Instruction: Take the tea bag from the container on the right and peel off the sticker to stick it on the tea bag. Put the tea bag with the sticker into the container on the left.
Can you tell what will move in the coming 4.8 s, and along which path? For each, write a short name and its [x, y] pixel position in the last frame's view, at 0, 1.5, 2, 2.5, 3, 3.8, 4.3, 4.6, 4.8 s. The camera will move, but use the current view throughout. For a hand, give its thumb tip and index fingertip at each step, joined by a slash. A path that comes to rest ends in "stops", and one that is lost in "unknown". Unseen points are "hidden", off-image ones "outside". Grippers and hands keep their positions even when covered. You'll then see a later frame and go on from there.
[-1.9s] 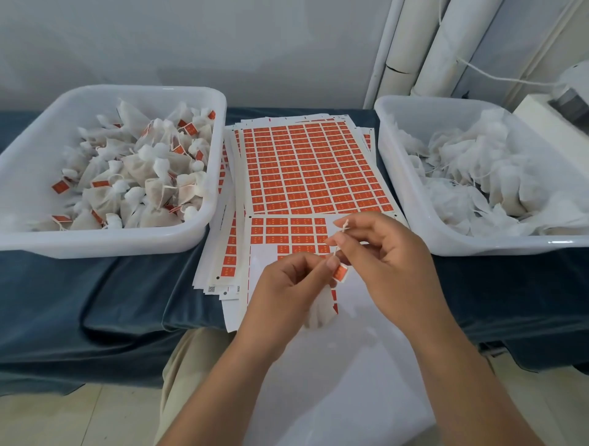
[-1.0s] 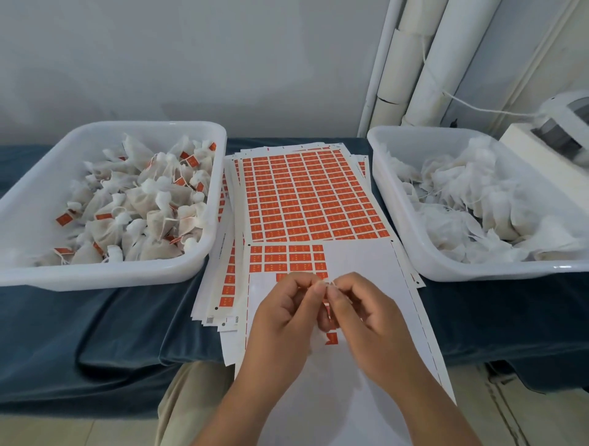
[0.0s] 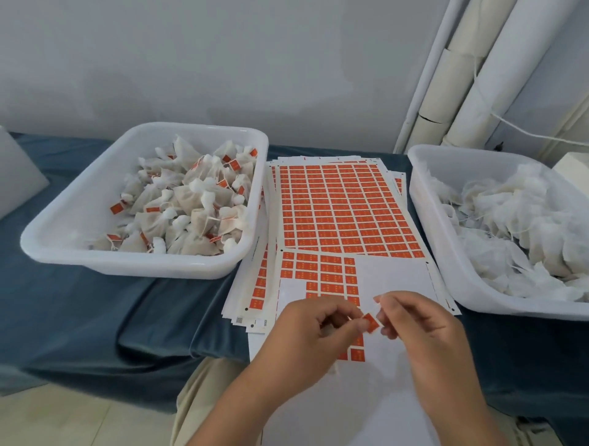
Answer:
white tea bag: hidden hidden hidden [486, 233] [375, 303] [359, 342] [379, 366] [365, 353] [349, 334]
orange sticker: [371, 323] hidden [190, 177] stops
partly used sheet of orange stickers: [361, 375] [361, 375] [361, 375] [361, 375] [361, 375] [361, 375] [373, 359] [369, 360] [373, 355]
left hand: [365, 319]/[369, 324] [277, 159]/[280, 176] [366, 285]/[365, 305] [370, 294]/[376, 296] [389, 266]/[401, 268] [373, 319]/[371, 347] [277, 242]/[293, 245] [303, 272]/[301, 268] [310, 271]/[312, 273]
right hand: [396, 302]/[379, 297] [487, 235]/[492, 230] [460, 256]/[457, 247] [489, 230]/[506, 235] [376, 286]/[378, 288] [408, 298]/[396, 321] [394, 279]/[401, 315] [351, 272]/[342, 279] [321, 269]/[314, 263]

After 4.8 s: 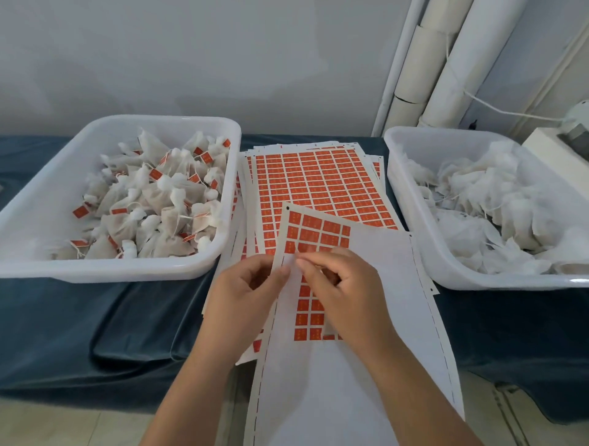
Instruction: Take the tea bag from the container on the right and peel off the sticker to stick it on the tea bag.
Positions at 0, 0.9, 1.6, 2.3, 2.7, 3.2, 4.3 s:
white tea bag: [329, 326] hidden [349, 315] [333, 342] [340, 357] [338, 336] [344, 335]
orange sticker: hidden hidden [325, 253] [309, 262] [285, 244] [321, 270] [351, 284]
partly used sheet of orange stickers: [352, 348] [363, 376] [347, 366] stops
left hand: [287, 265]/[291, 266] [291, 284]/[293, 283] [260, 265]/[267, 272] [302, 257]/[307, 259] [280, 245]/[292, 248] [321, 262]/[331, 270] [351, 281]/[366, 290]
right hand: [298, 263]/[293, 256] [297, 285]/[298, 265] [335, 252]/[329, 260] [332, 267]/[318, 270] [326, 296]/[319, 264] [350, 286]/[347, 282] [363, 259]/[355, 247]

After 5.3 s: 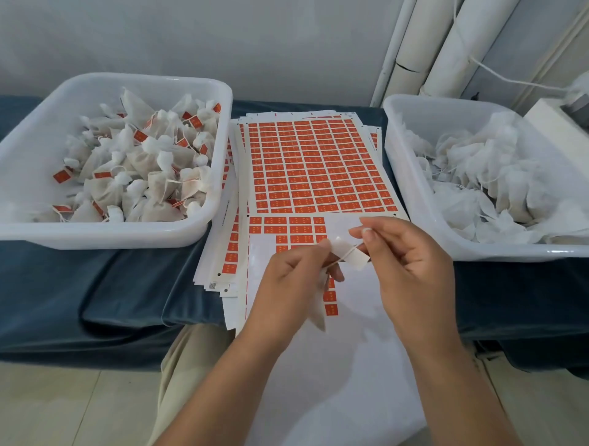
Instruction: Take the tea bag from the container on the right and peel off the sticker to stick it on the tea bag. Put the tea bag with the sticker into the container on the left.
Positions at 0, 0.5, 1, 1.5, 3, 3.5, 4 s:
white tea bag: [318, 305] [316, 313] [307, 320] [312, 308] hidden hidden hidden
orange sticker: [350, 254] [339, 260] [339, 267] [327, 252] hidden hidden hidden
left hand: [321, 237]/[344, 265] [334, 251]/[328, 248] [337, 250]/[342, 258] [321, 245]/[331, 245] [153, 123]/[154, 127] [271, 151]/[277, 163] [342, 242]/[341, 253]
right hand: [370, 228]/[364, 215] [359, 231]/[351, 221] [353, 233]/[346, 222] [324, 256]/[320, 269] [400, 190]/[388, 195] [444, 198]/[458, 204] [470, 162]/[470, 159]

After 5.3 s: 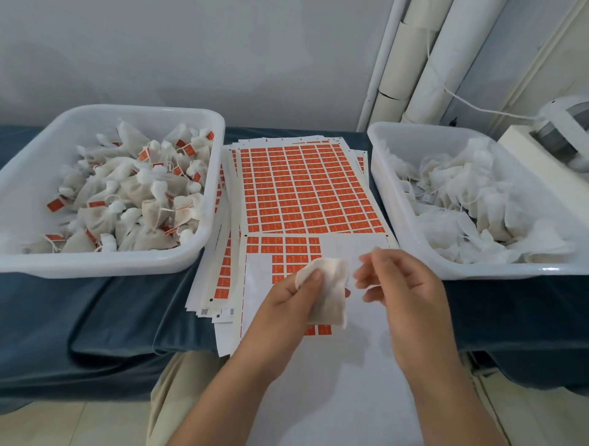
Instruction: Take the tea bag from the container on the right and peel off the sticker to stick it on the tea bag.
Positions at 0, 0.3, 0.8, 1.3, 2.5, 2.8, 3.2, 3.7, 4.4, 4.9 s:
white tea bag: [326, 291] [324, 292] [319, 320] [357, 322] [315, 309] hidden hidden hidden hidden hidden
partly used sheet of orange stickers: [332, 345] [332, 345] [332, 345] [325, 339] [332, 345] [334, 354] [333, 364] [335, 371] [336, 384] [329, 381]
left hand: [317, 265]/[331, 258] [308, 264]/[316, 251] [327, 275]/[333, 297] [256, 235]/[271, 247] [260, 248]/[269, 248] [260, 249]/[270, 257] [280, 263]/[284, 260] [279, 271]/[284, 269] [279, 273]/[285, 273] [261, 268]/[267, 270]
right hand: [377, 249]/[359, 251] [349, 273]/[335, 284] [370, 277]/[383, 305] [377, 258]/[388, 285] [291, 243]/[283, 238] [271, 261]/[272, 244] [284, 261]/[282, 253] [279, 273]/[280, 263] [280, 271]/[277, 254] [288, 253]/[280, 257]

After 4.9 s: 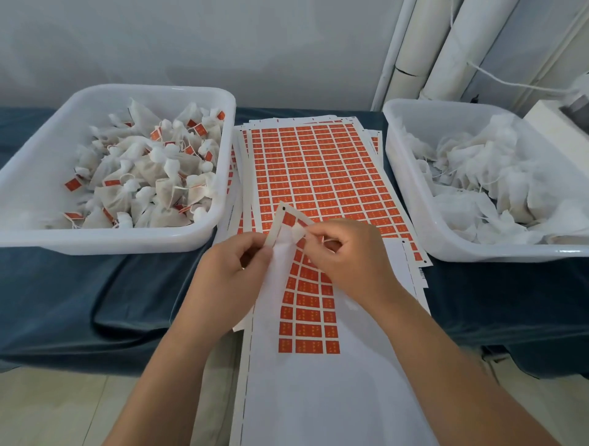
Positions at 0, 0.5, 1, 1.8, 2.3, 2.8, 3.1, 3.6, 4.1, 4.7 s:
white tea bag: hidden [337, 299] [337, 307] [329, 302] [321, 314] [314, 305] [312, 306] [307, 307] [305, 312] [306, 313]
orange sticker: [299, 234] [321, 226] [290, 223] [337, 257] [335, 263] [328, 256] [321, 258] [327, 259] [327, 267] [330, 270]
left hand: [274, 245]/[279, 248] [287, 232]/[289, 228] [283, 222]/[291, 220] [332, 248]/[351, 257] [357, 275]/[336, 278] [339, 251]/[332, 255] [351, 269]/[324, 263] [319, 245]/[325, 252] [330, 254]/[332, 255] [335, 253]/[334, 262]
right hand: [301, 231]/[293, 235] [333, 226]/[333, 247] [338, 240]/[323, 219] [334, 220]/[335, 178] [342, 216]/[342, 190] [351, 221]/[350, 199] [348, 221]/[347, 201] [351, 217]/[350, 199] [348, 217]/[345, 200] [345, 217]/[343, 202]

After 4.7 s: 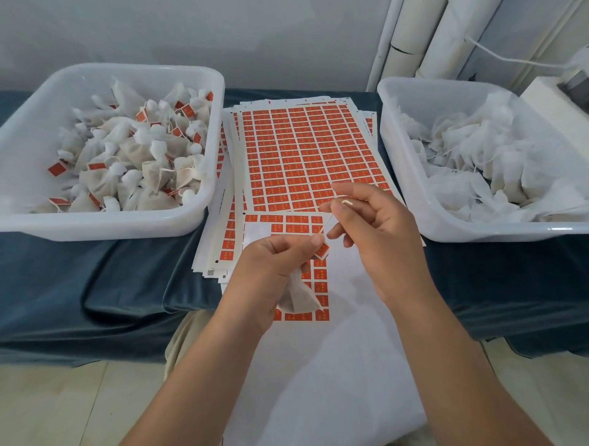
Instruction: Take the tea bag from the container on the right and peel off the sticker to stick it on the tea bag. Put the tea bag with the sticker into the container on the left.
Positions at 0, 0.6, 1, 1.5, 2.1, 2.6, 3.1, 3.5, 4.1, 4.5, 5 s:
white tea bag: [297, 293] [299, 287] [295, 285] [265, 249] [169, 197] [78, 147] stops
white tea bag: hidden hidden hidden hidden hidden hidden hidden [457, 183] [335, 279] [312, 262] [305, 269]
orange sticker: [321, 250] [310, 234] [313, 233] [275, 191] [170, 162] [71, 134] stops
left hand: [326, 233]/[326, 242] [304, 226]/[316, 231] [305, 225]/[317, 231] [264, 179]/[276, 189] [106, 80]/[111, 78] [186, 98]/[191, 100] [315, 221]/[317, 230] [322, 232]/[323, 244] [350, 257]/[348, 269] [308, 238]/[315, 246] [319, 240]/[323, 258]
right hand: [336, 196]/[334, 181] [310, 231]/[301, 247] [315, 234]/[304, 248] [333, 234]/[311, 254] [314, 243]/[304, 261] [440, 147]/[435, 145] [446, 196]/[453, 191] [463, 176]/[468, 163] [329, 255]/[323, 251] [346, 237]/[338, 247] [341, 248]/[353, 276]

